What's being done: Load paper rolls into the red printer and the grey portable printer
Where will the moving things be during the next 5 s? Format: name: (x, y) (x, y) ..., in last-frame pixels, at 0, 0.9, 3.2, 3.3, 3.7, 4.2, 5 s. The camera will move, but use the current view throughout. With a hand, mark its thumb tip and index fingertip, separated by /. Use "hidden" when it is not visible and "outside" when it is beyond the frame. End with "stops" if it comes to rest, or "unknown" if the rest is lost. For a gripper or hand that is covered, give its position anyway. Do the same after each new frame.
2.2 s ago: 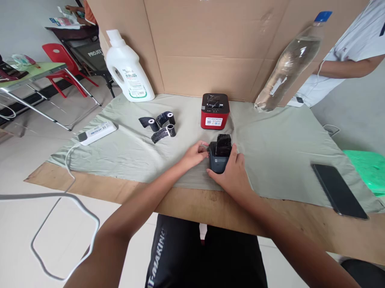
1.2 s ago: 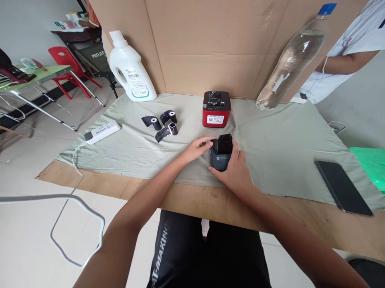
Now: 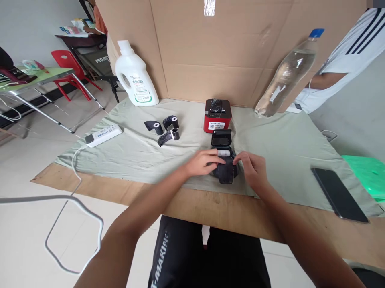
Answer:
grey portable printer: (224, 160) (220, 152) stops
black paper roll: (224, 154) (217, 144) (186, 125) stops
black paper roll: (157, 127) (157, 127) (152, 122) (160, 120) (218, 129) (210, 147) (213, 147)
left hand: (219, 162)/(225, 163) (211, 144)/(213, 143) (202, 149)/(203, 148) unknown
right hand: (243, 151)/(235, 163) (222, 147)/(219, 143) (155, 125)/(152, 120) (162, 122)/(157, 115) (218, 129)/(218, 124) (210, 144)/(205, 145) (217, 150)/(213, 145)

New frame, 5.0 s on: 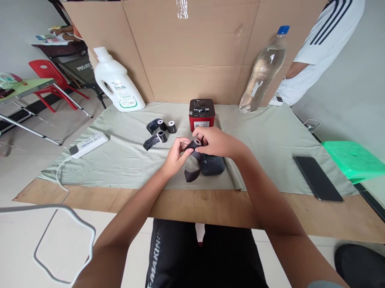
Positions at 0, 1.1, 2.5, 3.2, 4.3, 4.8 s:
grey portable printer: (212, 163) (212, 157) (212, 157) (211, 159) (233, 128) (236, 128)
black paper roll: (196, 146) (208, 148) hidden hidden hidden hidden
left hand: (191, 149)/(189, 141) (211, 169)/(211, 163) (208, 167)/(212, 166) (209, 173)/(213, 171) (213, 183)/(211, 184) (193, 136)/(193, 129)
right hand: (199, 148)/(195, 144) (217, 147)/(214, 147) (218, 144)/(213, 142) (211, 155)/(209, 146) (225, 123)/(234, 118) (228, 101)/(238, 91)

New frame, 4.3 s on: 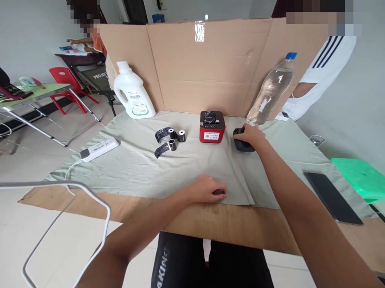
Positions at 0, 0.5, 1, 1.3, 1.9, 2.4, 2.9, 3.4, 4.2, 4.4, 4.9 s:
red printer with black lid: (212, 127) (212, 127) (214, 128) (215, 149) (214, 161) (215, 161) (215, 163) (215, 159) stops
black paper roll: hidden hidden hidden hidden hidden hidden hidden (213, 146) (213, 154) (213, 153) (191, 151)
left hand: (223, 196)/(221, 197) (203, 146)/(204, 139) (210, 134)/(205, 122) (205, 166)/(198, 146) (200, 178)/(201, 164) (197, 178)/(201, 165) (209, 166)/(204, 144) (207, 167)/(199, 146) (204, 176)/(209, 163) (198, 166)/(197, 154) (188, 155)/(185, 149)
right hand: (234, 135)/(243, 130) (240, 115)/(249, 106) (213, 138)/(223, 121) (215, 166)/(228, 142) (213, 179)/(229, 154) (213, 179)/(224, 157) (227, 166)/(226, 148) (225, 125)/(219, 120) (214, 158)/(213, 159) (217, 154)/(212, 154) (196, 154)/(190, 149)

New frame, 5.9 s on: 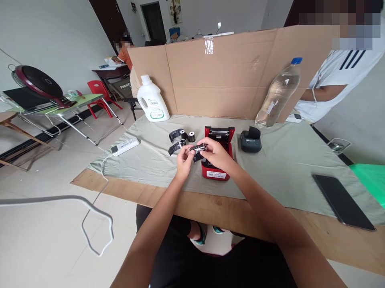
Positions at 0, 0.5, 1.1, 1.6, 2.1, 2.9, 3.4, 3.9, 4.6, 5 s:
black paper roll: (182, 144) (182, 144) (182, 144) (183, 144) (203, 140) (215, 153) (218, 155) hidden hidden hidden
black paper roll: (197, 150) (184, 145) (162, 143) stops
left hand: (194, 150)/(193, 146) (185, 146)/(179, 142) (165, 145)/(163, 141) (181, 146)/(184, 138) (199, 137)/(195, 136) (213, 155)/(215, 155) (214, 157)/(212, 160) (214, 156)/(214, 160) (208, 154)/(208, 138) (208, 154)/(208, 140)
right hand: (201, 152)/(197, 146) (200, 151)/(197, 141) (174, 204)/(166, 200) (174, 203)/(167, 198) (222, 136)/(211, 132) (218, 152)/(215, 156) (230, 131)/(225, 128) (227, 155)/(220, 151) (226, 156)/(222, 144) (226, 158)/(222, 145)

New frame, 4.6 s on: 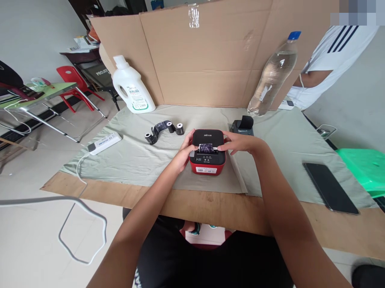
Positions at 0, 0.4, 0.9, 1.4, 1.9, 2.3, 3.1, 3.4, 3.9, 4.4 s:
grey portable printer: (242, 128) (242, 128) (242, 128) (242, 128) (242, 128) (242, 128) (242, 128) (240, 131) (217, 156) (214, 161)
red printer with black lid: (208, 152) (207, 153) (208, 152) (207, 152) (207, 152) (209, 143) (213, 117) stops
left hand: (198, 148)/(197, 130) (197, 148)/(197, 132) (194, 148)/(196, 132) (196, 147)/(197, 133) (200, 146)/(200, 138) (197, 145)/(196, 130) (195, 118)/(196, 114) (197, 135)/(197, 126) (209, 157)/(212, 141) (205, 162)/(211, 147)
right hand: (216, 150)/(212, 136) (216, 151)/(213, 137) (216, 150)/(214, 137) (219, 150)/(214, 138) (215, 149)/(215, 139) (211, 159)/(218, 137) (223, 126)/(234, 112) (234, 139)/(255, 125) (213, 155)/(236, 138) (209, 161)/(230, 143)

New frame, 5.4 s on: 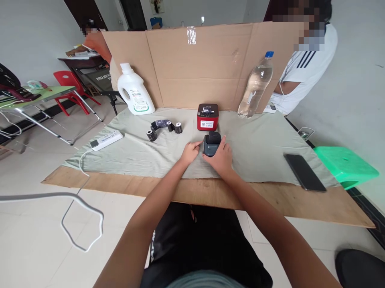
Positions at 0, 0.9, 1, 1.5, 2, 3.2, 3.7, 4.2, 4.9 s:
black paper roll: hidden (211, 138) (211, 138) (211, 138) hidden (202, 135) (202, 136) (196, 136) (192, 136)
left hand: (199, 148)/(206, 142) (206, 139)/(206, 130) (205, 139)/(205, 131) (200, 140)/(211, 149) (200, 140)/(208, 148) (198, 137)/(196, 132) (200, 140)/(195, 126) (197, 140)/(192, 128) (193, 138)/(191, 140)
right hand: (204, 154)/(224, 136) (204, 153)/(222, 134) (206, 150)/(222, 132) (224, 135)/(217, 137) unknown

